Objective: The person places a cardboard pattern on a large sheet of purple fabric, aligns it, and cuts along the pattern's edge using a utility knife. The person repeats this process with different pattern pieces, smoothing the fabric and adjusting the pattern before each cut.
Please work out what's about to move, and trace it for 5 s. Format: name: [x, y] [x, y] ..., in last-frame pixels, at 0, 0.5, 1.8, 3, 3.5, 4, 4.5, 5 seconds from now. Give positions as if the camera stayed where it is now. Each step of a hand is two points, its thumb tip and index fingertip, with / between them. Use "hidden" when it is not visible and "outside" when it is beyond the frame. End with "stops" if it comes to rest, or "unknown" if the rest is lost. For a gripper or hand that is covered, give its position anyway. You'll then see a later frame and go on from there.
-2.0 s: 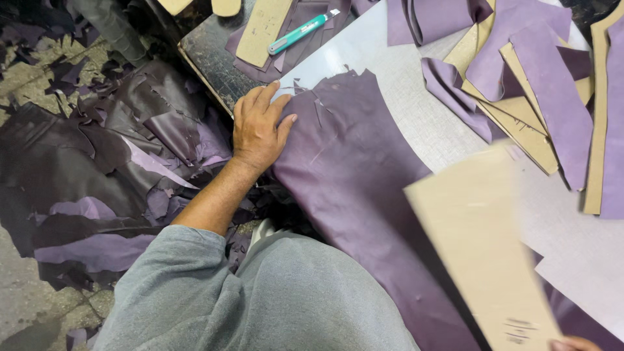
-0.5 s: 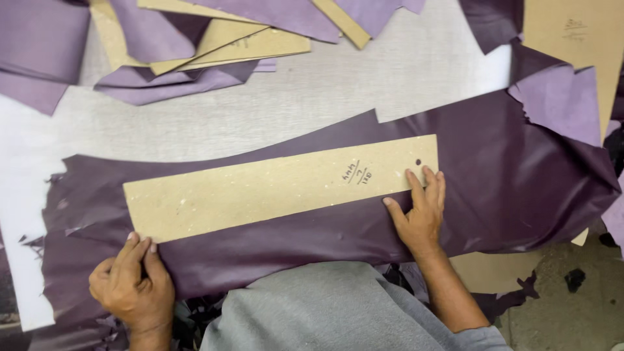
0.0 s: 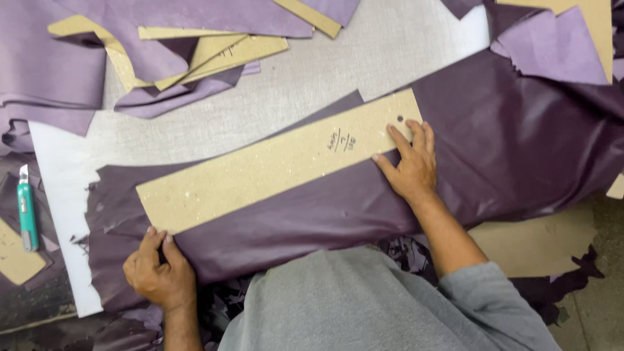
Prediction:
large dark purple leather sheet: [336, 190] [336, 190] [339, 203] [355, 231] [350, 230] [364, 216] [354, 183] [345, 188]
left hand: [167, 236]/[161, 232] [137, 293]/[109, 293] [190, 348]/[187, 331] [162, 346]/[141, 344] [159, 346]/[141, 344] [168, 333]/[150, 328] [148, 324]/[131, 322] [105, 284]/[91, 282]
right hand: [374, 159]/[390, 129] [426, 195]/[476, 185] [437, 231]/[400, 213] [484, 273]/[474, 259] [492, 273]/[489, 276] [482, 268]/[475, 268] [432, 227]/[448, 215] [385, 179]/[406, 162]

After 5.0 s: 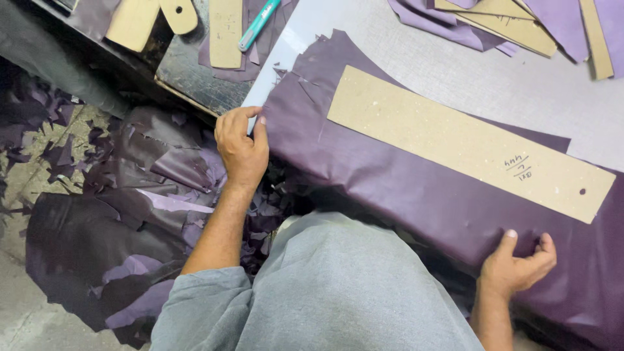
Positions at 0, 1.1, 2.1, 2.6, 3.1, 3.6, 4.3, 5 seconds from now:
long straight cardboard pattern: [468, 144] [444, 138] [431, 113] [455, 141] [456, 150] [441, 150] [399, 159] [343, 170]
large dark purple leather sheet: [468, 210] [439, 205] [454, 218] stops
left hand: [263, 121]/[259, 111] [299, 62]/[292, 44] [325, 122]/[326, 109] [319, 119]/[302, 84] [314, 116]/[315, 102] [310, 108]/[308, 89] [310, 115]/[302, 91] [306, 110]/[296, 85]
right hand: [514, 232]/[551, 234] [521, 208]/[560, 209] [562, 214]/[588, 212] [547, 227]/[565, 228] [515, 220]/[547, 215] [491, 219]/[508, 211] [493, 233]/[510, 223] [567, 182]/[611, 167]

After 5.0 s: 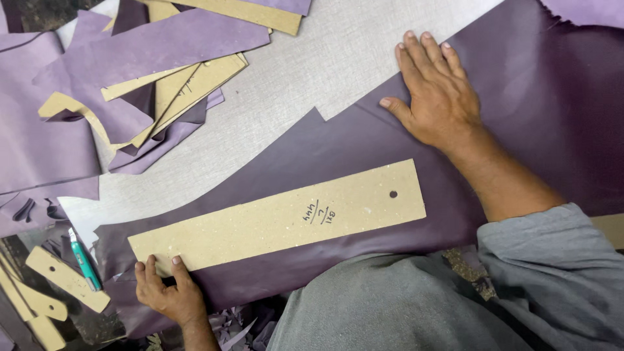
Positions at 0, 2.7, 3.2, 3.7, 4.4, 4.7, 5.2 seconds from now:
long straight cardboard pattern: [283, 219] hidden hidden [239, 197] [259, 178] [261, 177] [258, 185]
large dark purple leather sheet: [390, 175] [371, 174] [388, 163] [357, 192] [269, 240] stops
right hand: [384, 104]/[403, 49] outside outside outside [343, 166]/[355, 121] [358, 149]/[370, 117] [340, 155]/[357, 121]

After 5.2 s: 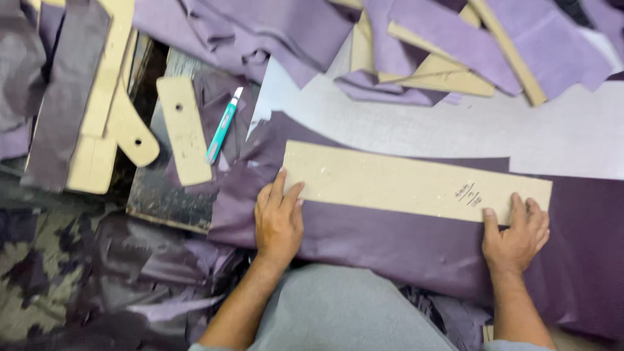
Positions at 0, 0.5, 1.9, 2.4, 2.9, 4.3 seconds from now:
long straight cardboard pattern: [417, 185] [405, 186] hidden hidden [357, 170] [497, 211]
large dark purple leather sheet: [458, 244] [458, 244] [405, 224] [460, 239] [459, 240] [416, 218]
right hand: [483, 207]/[514, 192] [486, 209]/[518, 196] [532, 308]/[580, 330] outside outside outside

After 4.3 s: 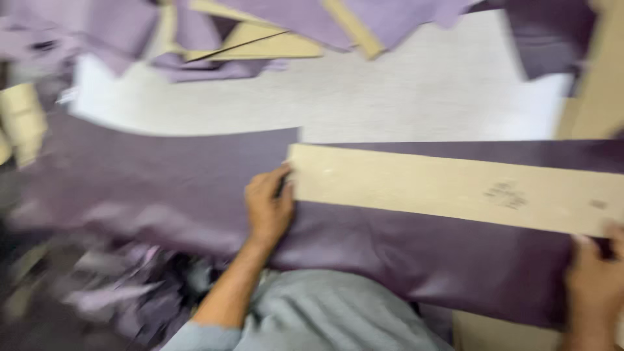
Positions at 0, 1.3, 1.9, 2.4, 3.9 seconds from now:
long straight cardboard pattern: [463, 188] [476, 173] [493, 171] stops
curved cardboard pattern with pointed tip: [346, 21] [346, 21] outside hidden [172, 157]
left hand: [289, 186]/[288, 170] [297, 180]/[281, 150] [131, 165]/[107, 139] [105, 166]/[73, 138] [119, 189]/[109, 174]
right hand: [564, 233]/[588, 223] [538, 220]/[578, 210] [355, 12]/[356, 27] [347, 52]/[350, 61] [266, 210]/[276, 188]

